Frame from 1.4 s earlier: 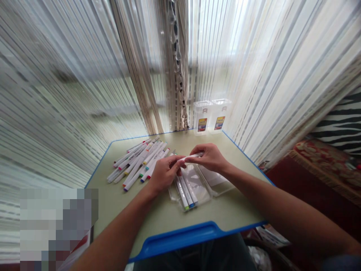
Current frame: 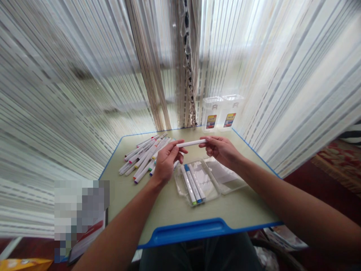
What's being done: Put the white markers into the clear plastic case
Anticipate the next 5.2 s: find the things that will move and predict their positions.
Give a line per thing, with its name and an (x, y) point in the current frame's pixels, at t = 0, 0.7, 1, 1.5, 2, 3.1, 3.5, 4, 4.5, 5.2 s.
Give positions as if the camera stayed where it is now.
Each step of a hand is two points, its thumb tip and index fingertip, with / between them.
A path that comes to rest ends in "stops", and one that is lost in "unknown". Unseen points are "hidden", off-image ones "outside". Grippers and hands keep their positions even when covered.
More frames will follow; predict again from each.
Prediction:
white marker with green end: (191, 143) (194, 146) (195, 147) (192, 146) (197, 156) (198, 155) (196, 155) (190, 153) (186, 150) (187, 147)
left hand: (181, 149)/(185, 143) (183, 151)/(188, 145) (184, 151)/(190, 145) (184, 151)/(186, 146) (192, 158)/(191, 157) (192, 157)/(194, 154) (190, 156)/(188, 156) (185, 151)/(186, 152) (175, 146)/(177, 147) (174, 146)/(179, 144)
right hand: (206, 139)/(202, 141) (206, 139)/(203, 140) (206, 140)/(203, 141) (202, 144)/(202, 147) (193, 160)/(197, 159) (193, 158)/(197, 161) (194, 158)/(194, 159) (195, 155)/(192, 155) (198, 154)/(188, 149) (201, 144)/(195, 144)

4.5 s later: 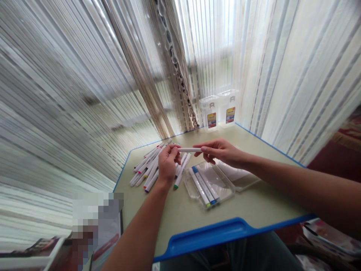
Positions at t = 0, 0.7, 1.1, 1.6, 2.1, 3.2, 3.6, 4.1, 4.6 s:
white marker with green end: (190, 150) (190, 146) (189, 144) (189, 143) (190, 141) (194, 152) (199, 154) (202, 152) (193, 150)
left hand: (178, 147)/(181, 148) (177, 147)/(181, 145) (173, 147)/(180, 143) (176, 148)/(181, 142) (177, 145)/(179, 141) (192, 154)/(189, 153) (197, 157)/(196, 155) (192, 154)/(198, 151) (186, 149)/(189, 148)
right hand: (201, 151)/(192, 148) (203, 141)/(198, 142) (205, 141)/(199, 139) (205, 141)/(201, 139) (204, 141)/(201, 139) (198, 156)/(206, 157) (197, 157)/(207, 158) (198, 154)/(206, 156) (200, 148)/(199, 151)

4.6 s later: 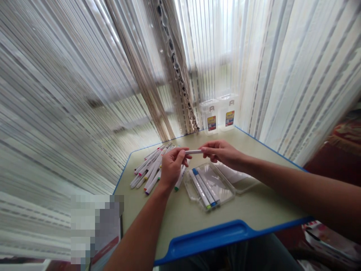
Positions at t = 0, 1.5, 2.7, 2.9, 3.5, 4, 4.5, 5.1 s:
white marker with green end: (194, 152) (194, 147) (199, 155) (200, 157) (202, 156) (195, 152) (190, 151) (190, 150)
left hand: (187, 151)/(190, 150) (182, 151)/(186, 146) (194, 157)/(191, 154) (198, 161)/(193, 160) (196, 156)/(198, 155) (185, 150)/(187, 150) (179, 148)/(182, 149) (177, 148)/(180, 149)
right hand: (201, 150)/(200, 153) (207, 142)/(202, 144) (199, 155)/(199, 154) (198, 159)/(201, 159) (199, 158)/(201, 159) (199, 153)/(199, 154) (201, 153)/(194, 151) (203, 153)/(194, 148)

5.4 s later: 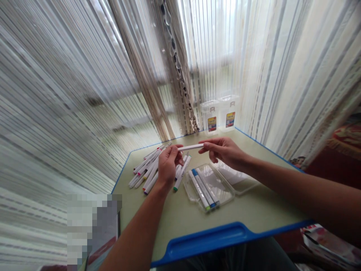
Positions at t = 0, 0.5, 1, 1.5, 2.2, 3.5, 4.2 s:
white marker with green end: (191, 148) (192, 145) (194, 146) (193, 152) (199, 154) (195, 145) (195, 148)
left hand: (178, 146)/(183, 146) (180, 148)/(183, 142) (183, 150)/(186, 146) (192, 154)/(187, 154) (195, 156)/(192, 156) (182, 150)/(187, 145) (185, 151)/(187, 149)
right hand: (204, 145)/(198, 145) (206, 141)/(202, 143) (205, 141)/(203, 144) (201, 151)/(203, 152) (199, 158)/(202, 158) (208, 139)/(203, 141) (205, 142)/(203, 145)

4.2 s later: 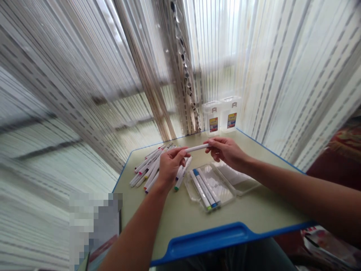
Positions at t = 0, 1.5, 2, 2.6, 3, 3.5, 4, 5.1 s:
white marker with green end: (196, 148) (195, 154) (191, 151) (193, 148) (195, 149) (195, 152) (195, 154) (191, 163)
left hand: (187, 151)/(189, 149) (195, 155)/(194, 154) (185, 149)/(184, 149) (180, 146)/(183, 147) (181, 146)/(186, 147) (192, 151)/(193, 151) (192, 153)/(188, 146) (185, 148)/(183, 148)
right hand: (207, 142)/(204, 145) (201, 154)/(202, 159) (203, 152)/(197, 152) (206, 146)/(199, 146) (205, 144)/(203, 148) (202, 152)/(205, 157) (199, 161)/(198, 160) (204, 169)/(190, 157)

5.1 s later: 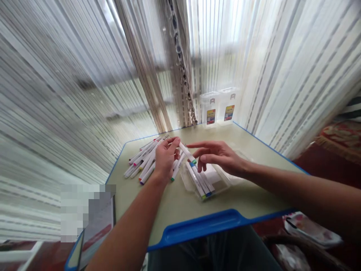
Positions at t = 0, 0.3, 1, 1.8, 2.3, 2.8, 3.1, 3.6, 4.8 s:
white marker with green end: (187, 153) (190, 151) (192, 149) (197, 150) (208, 172) (212, 177) (212, 176) (213, 176) (208, 179)
left hand: (181, 138)/(178, 138) (186, 140)/(185, 146) (195, 145)/(193, 149) (197, 146)/(190, 137) (185, 144)/(185, 144) (194, 151)/(192, 147) (199, 156)/(197, 151) (195, 157)/(199, 156) (192, 156)/(196, 155)
right hand: (200, 158)/(186, 147) (203, 158)/(190, 150) (207, 152)/(193, 145) (197, 155)/(192, 141) (198, 156)/(194, 150) (201, 164)/(196, 158) (204, 170)/(199, 160) (212, 179)/(201, 163) (207, 176)/(201, 161)

